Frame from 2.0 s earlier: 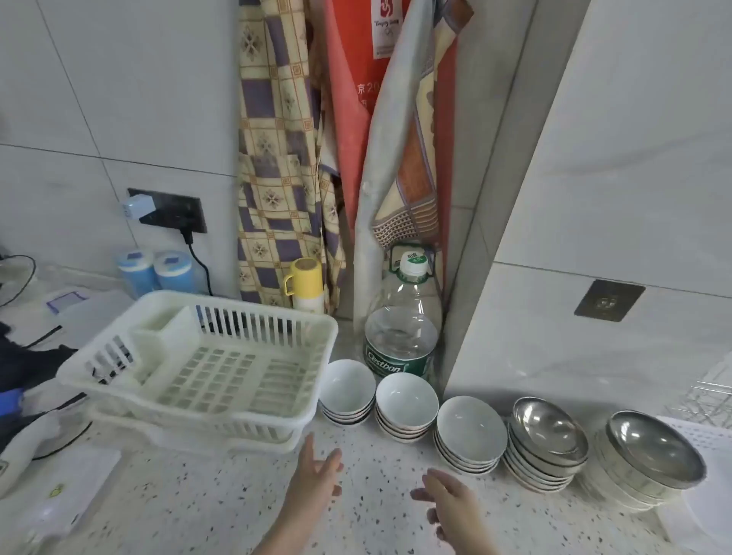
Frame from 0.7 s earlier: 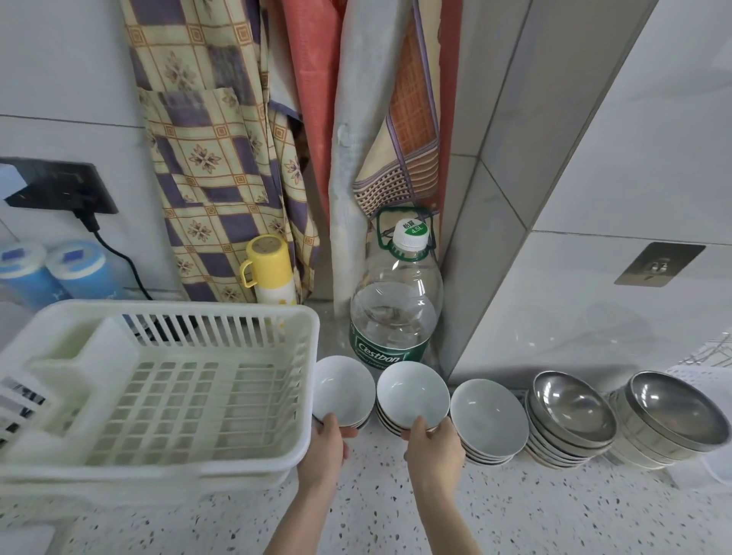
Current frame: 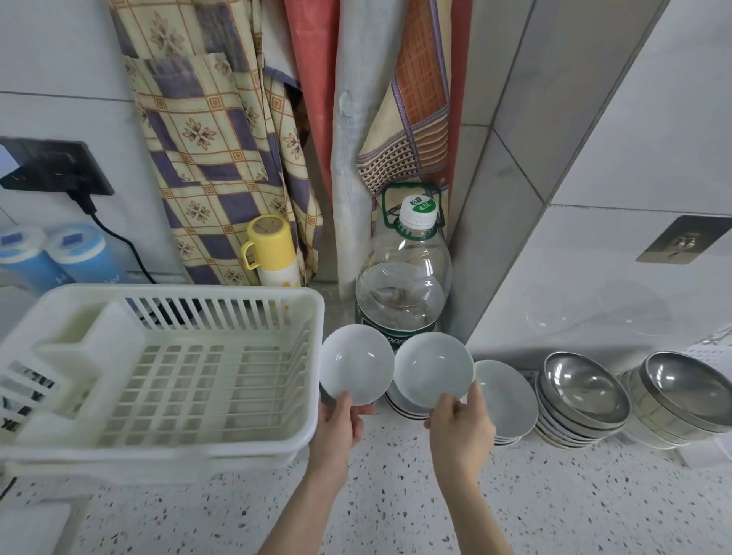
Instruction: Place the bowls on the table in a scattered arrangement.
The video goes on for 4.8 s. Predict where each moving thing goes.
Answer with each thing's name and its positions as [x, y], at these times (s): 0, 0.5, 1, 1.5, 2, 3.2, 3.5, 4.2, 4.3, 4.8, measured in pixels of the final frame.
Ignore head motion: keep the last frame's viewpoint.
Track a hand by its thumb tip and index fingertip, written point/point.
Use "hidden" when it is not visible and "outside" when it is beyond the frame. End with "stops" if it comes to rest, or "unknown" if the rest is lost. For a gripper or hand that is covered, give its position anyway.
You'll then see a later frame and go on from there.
small white ceramic bowl: [356, 364] [381, 403] [341, 482] [342, 473] stops
small white ceramic bowl: [433, 370] [485, 379] [451, 479] [432, 477] [424, 469] stops
cream ceramic bowl: hidden [347, 375] [347, 375] [347, 375] [347, 375] [347, 375] [350, 376] [350, 373] [352, 374] [382, 408]
white bowl with red emblem: hidden [419, 380] [419, 380] [419, 380] [419, 380] [419, 380] [419, 380] [421, 380] [428, 378] [487, 402]
left hand: [348, 393]/[354, 383] [367, 430]/[346, 383] [321, 518]/[310, 460] [324, 505]/[310, 454] [330, 488]/[306, 449] [344, 399]/[319, 381] [341, 405]/[341, 396] [343, 409]/[348, 402] [346, 409]/[351, 404] [371, 441]/[348, 388]
right hand: [453, 401]/[452, 387] [513, 418]/[508, 400] [479, 512]/[478, 470] [459, 506]/[451, 470] [452, 498]/[443, 468] [438, 406]/[424, 425] [436, 412]/[427, 415] [445, 407]/[435, 409] [454, 410]/[441, 405] [509, 452]/[492, 440]

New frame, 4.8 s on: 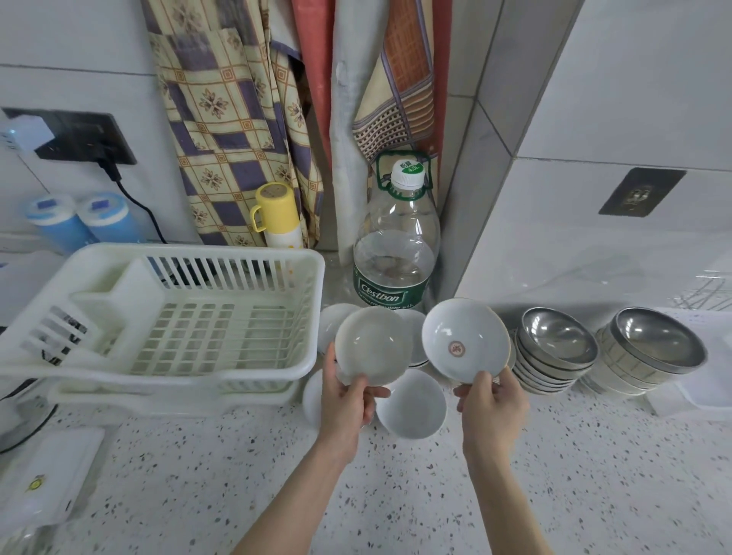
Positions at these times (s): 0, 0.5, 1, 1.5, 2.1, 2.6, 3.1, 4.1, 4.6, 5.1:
cream ceramic bowl: [373, 346] [362, 439] [273, 518] [162, 468] [161, 445] [168, 441] stops
white bowl with red emblem: [465, 340] [473, 412] [418, 493] [271, 464] [257, 451] [254, 446] stops
left hand: [364, 378]/[344, 332] [352, 480]/[329, 423] outside/[238, 507] [148, 514]/[137, 456] [145, 480]/[138, 428] [149, 473]/[141, 428] [153, 468]/[146, 426] [290, 434]/[293, 454] [354, 358]/[322, 341] [349, 348]/[317, 327]
right hand: [484, 383]/[469, 371] [499, 458]/[481, 448] [451, 535]/[432, 533] [298, 501]/[285, 485] [279, 489]/[276, 462] [266, 479]/[271, 459] [260, 479]/[282, 457] [379, 405]/[365, 415] [429, 362]/[423, 373] [426, 357]/[425, 368]

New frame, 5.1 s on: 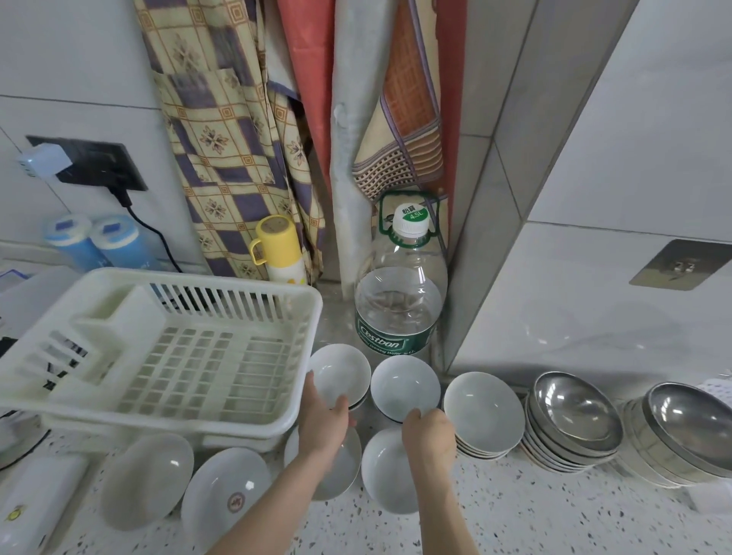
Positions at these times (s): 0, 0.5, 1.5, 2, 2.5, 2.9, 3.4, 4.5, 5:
off-white ceramic bowl: [339, 374] [338, 375] [346, 375] [330, 495] outside outside outside outside outside
bluish-white ceramic bowl: [405, 387] [406, 389] [414, 378] [452, 472] outside outside outside outside outside
left hand: [339, 395]/[309, 368] [339, 398]/[328, 390] [335, 409]/[325, 366] [295, 522]/[296, 463] outside/[255, 554] outside/[256, 544] outside/[264, 530] outside/[270, 544] outside/[251, 535]
right hand: [423, 412]/[422, 423] [424, 419]/[414, 428] [438, 414]/[419, 415] [469, 536]/[448, 546] outside outside outside outside outside

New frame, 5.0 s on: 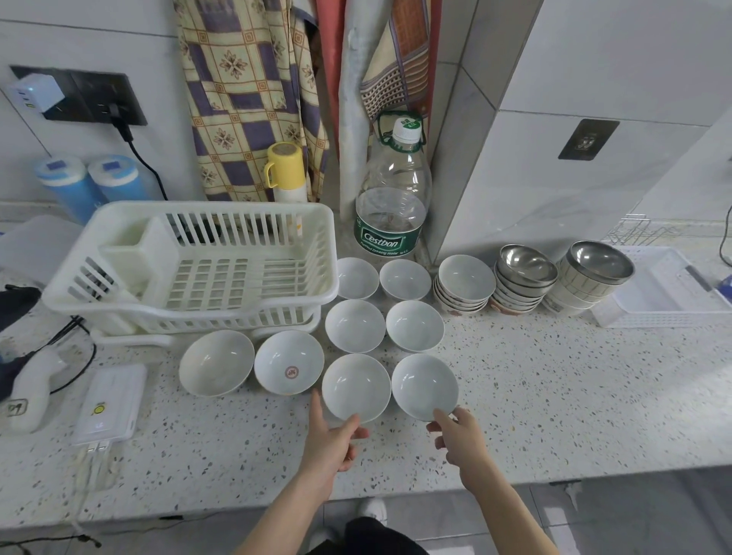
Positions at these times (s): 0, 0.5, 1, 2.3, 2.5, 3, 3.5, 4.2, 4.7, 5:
pale grey-white ceramic bowl: [467, 278] [467, 278] [467, 278] [441, 277] [434, 286] [424, 295] [426, 320] [425, 358] [482, 387] [498, 405]
bluish-white ceramic bowl: hidden hidden hidden [470, 280] [465, 282] [470, 276] [493, 345] [479, 340] stops
left hand: [358, 418]/[318, 379] [363, 387]/[351, 374] [457, 289]/[427, 275] [425, 303]/[418, 276] [418, 312]/[411, 283] [414, 324]/[402, 295] [418, 350]/[411, 323] [416, 388]/[403, 357] [459, 406]/[461, 369] [477, 417]/[481, 378]
right hand: [437, 414]/[435, 410] [494, 378]/[485, 382] [509, 316]/[500, 315] [484, 288]/[481, 302] [484, 301]/[478, 305] [495, 294]/[487, 288] [517, 359]/[508, 359] [504, 357]/[496, 341] [528, 355]/[516, 364] [537, 409]/[518, 396]

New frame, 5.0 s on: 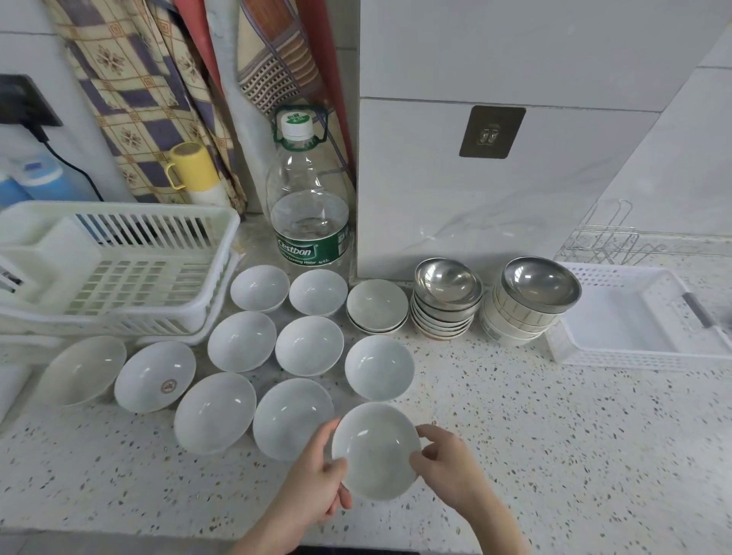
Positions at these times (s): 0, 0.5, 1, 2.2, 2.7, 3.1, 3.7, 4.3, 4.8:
pale greenish-white ceramic bowl: [376, 304] [376, 304] [376, 304] [377, 304] [378, 302] [364, 292] [345, 328] [338, 348] [363, 416]
stainless steel bowl: [447, 284] [447, 284] [447, 284] [449, 285] [449, 273] [483, 277] [467, 374] [450, 373] [448, 373]
left hand: [339, 462]/[352, 415] [345, 453]/[332, 393] [349, 432]/[319, 386] [351, 314]/[354, 293] [349, 309]/[354, 293] [337, 301]/[340, 280] [314, 353]/[316, 323] [305, 373]/[306, 343] [322, 431]/[327, 398]
right hand: [418, 461]/[400, 441] [413, 456]/[394, 434] [417, 413]/[410, 420] [475, 291]/[478, 290] [477, 282]/[474, 287] [510, 302]/[512, 280] [490, 400]/[501, 387] [464, 400]/[483, 385] [451, 433]/[441, 423]

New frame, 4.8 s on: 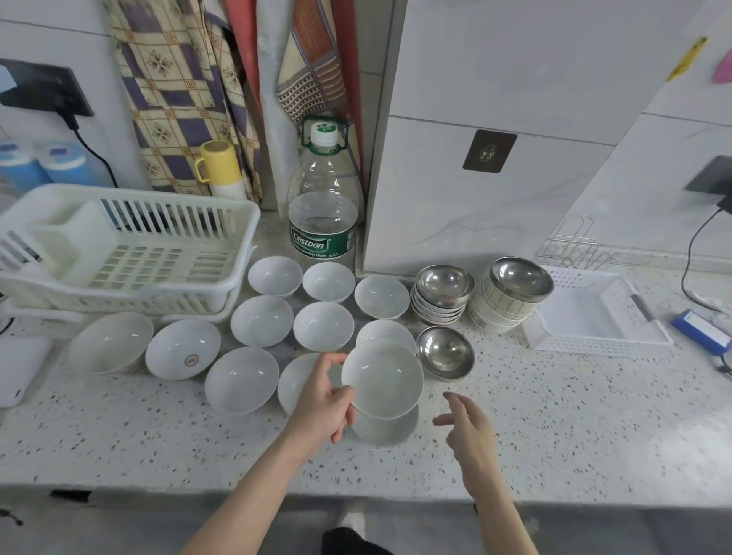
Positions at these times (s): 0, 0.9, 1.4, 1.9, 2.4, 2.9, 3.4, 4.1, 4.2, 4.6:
pale greenish-white ceramic bowl: [382, 379] [466, 418] [463, 415] [463, 415] [461, 409] stops
stainless steel bowl: [443, 286] [443, 286] [443, 286] [443, 286] [443, 286] [445, 286] [405, 280] [389, 305] [389, 308] [402, 332]
small white ceramic bowl: hidden hidden hidden hidden hidden hidden [443, 289] [443, 289] [445, 283] [495, 289]
left hand: [346, 391]/[353, 362] [444, 417]/[438, 391] [449, 423]/[429, 406] [439, 408]/[426, 408] [431, 300]/[419, 305] [430, 296]/[418, 278] [398, 299]/[392, 285] [380, 326]/[367, 312] [377, 331]/[365, 314] [388, 353]/[385, 332]
right hand: [451, 397]/[442, 391] [487, 432]/[482, 411] [481, 434]/[473, 408] [479, 422]/[471, 403] [504, 335]/[494, 327] [497, 330]/[487, 323] [466, 298]/[463, 304] [468, 298]/[455, 281] [472, 292]/[457, 271] [514, 321]/[510, 281]

